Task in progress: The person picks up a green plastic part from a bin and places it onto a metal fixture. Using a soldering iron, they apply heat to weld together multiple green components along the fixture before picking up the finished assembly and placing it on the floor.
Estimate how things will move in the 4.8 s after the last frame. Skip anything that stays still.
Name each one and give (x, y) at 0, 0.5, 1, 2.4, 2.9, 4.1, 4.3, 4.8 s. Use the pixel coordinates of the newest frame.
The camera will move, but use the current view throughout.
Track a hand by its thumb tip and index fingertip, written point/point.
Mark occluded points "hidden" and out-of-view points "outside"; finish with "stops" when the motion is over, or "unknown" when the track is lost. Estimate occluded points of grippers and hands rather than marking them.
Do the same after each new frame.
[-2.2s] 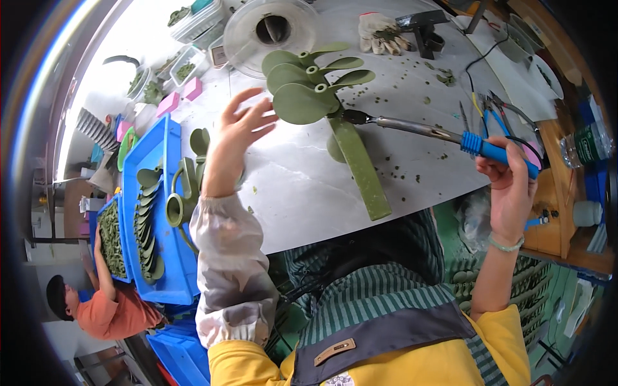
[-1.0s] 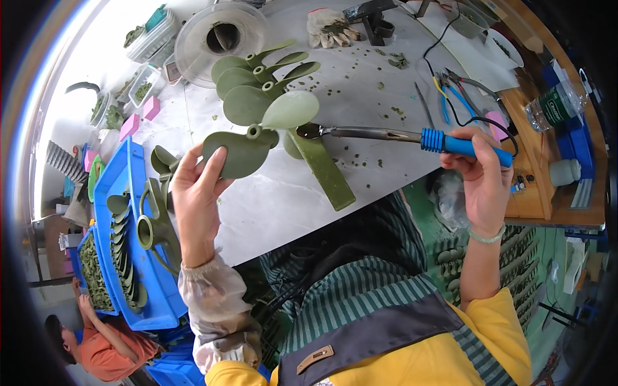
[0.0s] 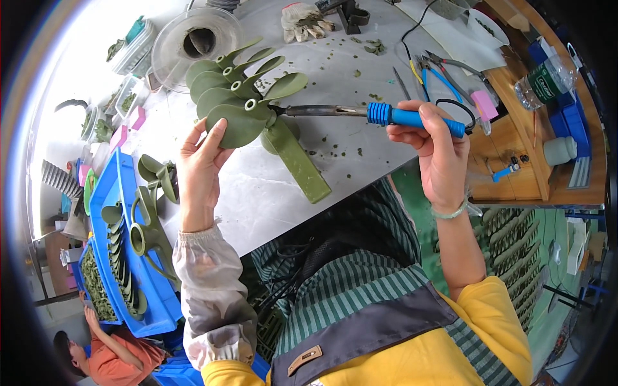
blue-handled soldering iron: (367, 113) (362, 120) (364, 112) (363, 114) (362, 121) (363, 120) (363, 115) (386, 111)
right hand: (428, 110)/(403, 110) (424, 113)/(398, 114) (426, 106)/(401, 107) (425, 107)/(401, 107) (426, 113)/(399, 113) (426, 112)/(400, 113) (426, 109)/(400, 110) (453, 108)/(429, 106)

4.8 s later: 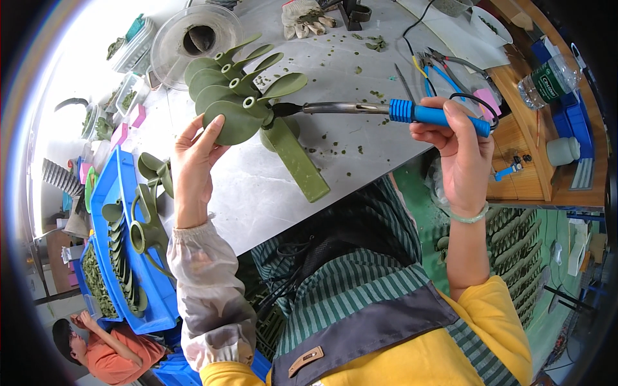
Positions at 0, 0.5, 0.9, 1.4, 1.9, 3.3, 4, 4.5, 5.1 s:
blue-handled soldering iron: (386, 109) (401, 121) (396, 119) (381, 108) (395, 123) (388, 145) (385, 149) (386, 140) (384, 149)
green plastic propeller: hidden hidden (161, 174) (169, 171) (152, 187) (262, 125) stops
left hand: (218, 119)/(220, 112) (205, 121)/(208, 116) (167, 185)/(154, 193) (178, 185)/(167, 184) (147, 219)/(142, 205) (230, 146)/(232, 136) stops
right hand: (455, 106)/(430, 103) (477, 119)/(452, 116) (475, 112)/(449, 109) (463, 94)/(433, 96) (476, 113)/(451, 111) (455, 146)/(430, 143) (453, 147)/(427, 146) (453, 141)/(426, 140) (451, 147)/(425, 146)

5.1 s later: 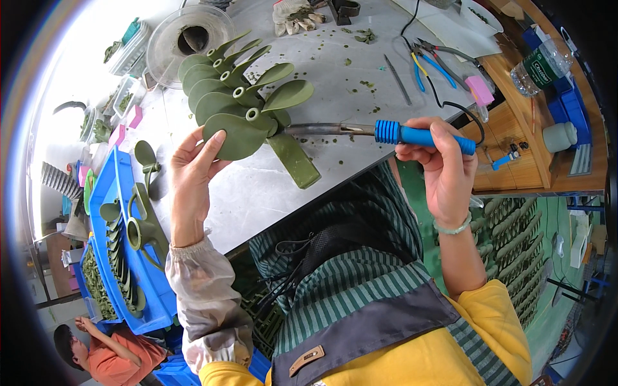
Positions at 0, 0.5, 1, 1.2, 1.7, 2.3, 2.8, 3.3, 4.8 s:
blue-handled soldering iron: (372, 130) (373, 124) (372, 132) (372, 130) (372, 121) (372, 133) (378, 123) (407, 124) (404, 124)
green plastic propeller: (149, 167) (149, 167) (149, 167) (149, 167) (149, 167) (149, 167) (149, 167) (149, 167) (143, 180)
left hand: (221, 134)/(222, 124) (222, 134)/(223, 125) (221, 134)/(222, 124) (221, 134)/(222, 124) (221, 135)/(223, 124) (220, 135)/(222, 125) (222, 135)/(222, 125) (223, 133)/(225, 123) (138, 210)/(133, 198)
right hand: (440, 125)/(413, 125) (442, 120)/(415, 120) (440, 126)/(412, 126) (440, 126)/(413, 126) (441, 116)/(413, 118) (441, 126)/(416, 127) (445, 120)/(418, 120) (481, 125)/(457, 121) (487, 115)/(459, 114)

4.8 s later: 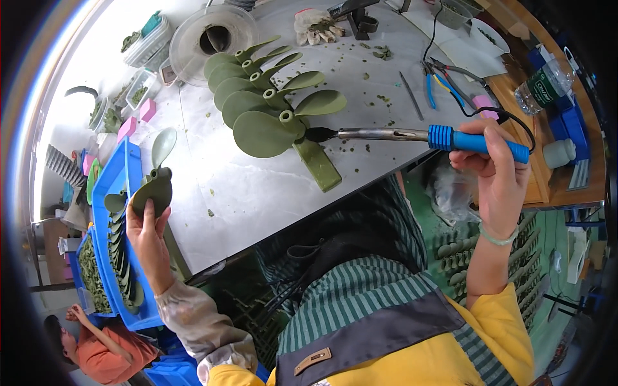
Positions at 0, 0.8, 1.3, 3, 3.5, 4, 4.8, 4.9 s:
blue-handled soldering iron: (421, 136) (422, 173) (416, 168) (415, 164) (415, 171) (416, 163) (413, 171) (413, 173)
green plastic propeller: (155, 174) (299, 152) (298, 145) (295, 143) (293, 141) hidden hidden hidden
left hand: (148, 203)/(144, 191) (260, 168)/(265, 157) (262, 161)/(265, 152) (261, 157)/(265, 147) (259, 157)/(265, 147) unknown
right hand: (493, 130)/(469, 129) (486, 172)/(463, 172) (477, 170)/(453, 169) (474, 165)/(450, 164) (476, 170)/(451, 170) (474, 164)/(450, 164) (473, 171)/(448, 171) (472, 171)/(448, 172)

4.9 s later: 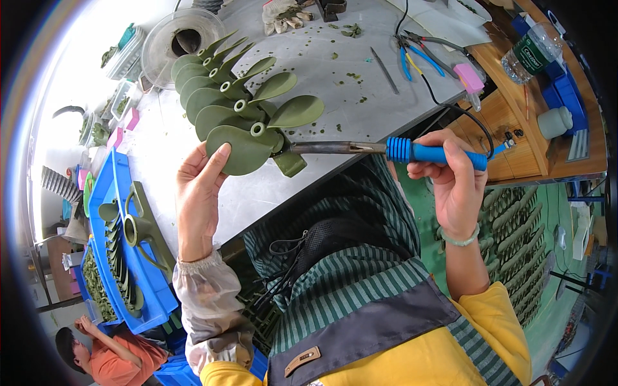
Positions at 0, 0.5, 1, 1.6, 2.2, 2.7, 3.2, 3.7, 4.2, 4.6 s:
blue-handled soldering iron: (382, 149) (382, 143) (398, 134) (410, 139) (410, 128) (430, 84) outside outside stops
green plastic bracket with row of propellers: (243, 111) (243, 111) (243, 111) (243, 111) (243, 111) (235, 111) (232, 120) (243, 123) (233, 98) (222, 86)
green plastic propeller: (239, 106) (239, 106) (239, 106) (239, 106) (239, 106) (227, 94) (221, 117) (245, 108) (240, 63) (224, 55)
green plastic propeller: (249, 113) (249, 113) (249, 113) (249, 113) (249, 113) (245, 112) (251, 106) (267, 80) (254, 44) (238, 39)
green plastic propeller: hidden (258, 130) (258, 131) (258, 132) (264, 131) (270, 138) (285, 93) (290, 55) (265, 29) (249, 28)
right hand: (452, 141)/(424, 145) (452, 138)/(424, 141) (470, 131)/(443, 131) (488, 126)/(461, 128) (495, 114)/(469, 114) (489, 89)/(471, 89) outside outside (413, 23)/(403, 28) (318, 146)/(308, 148)

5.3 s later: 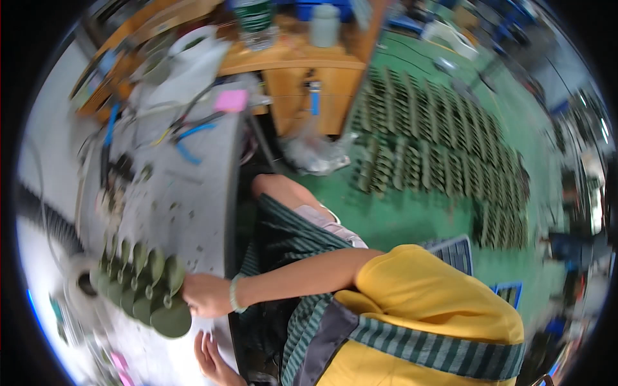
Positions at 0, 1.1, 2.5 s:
green plastic bracket with row of propellers: (143, 288) (437, 219) (442, 229)
green plastic propeller: (126, 272) (440, 215) (447, 230)
green plastic propeller: (114, 265) (443, 209) (453, 227)
green plastic propeller: (104, 261) (446, 203) (460, 224)
left hand: (209, 344)/(198, 332) (223, 248)/(224, 236) (339, 229)/(336, 226)
right hand: (195, 307)/(190, 297) (423, 232)/(428, 234) (410, 235)/(412, 240)

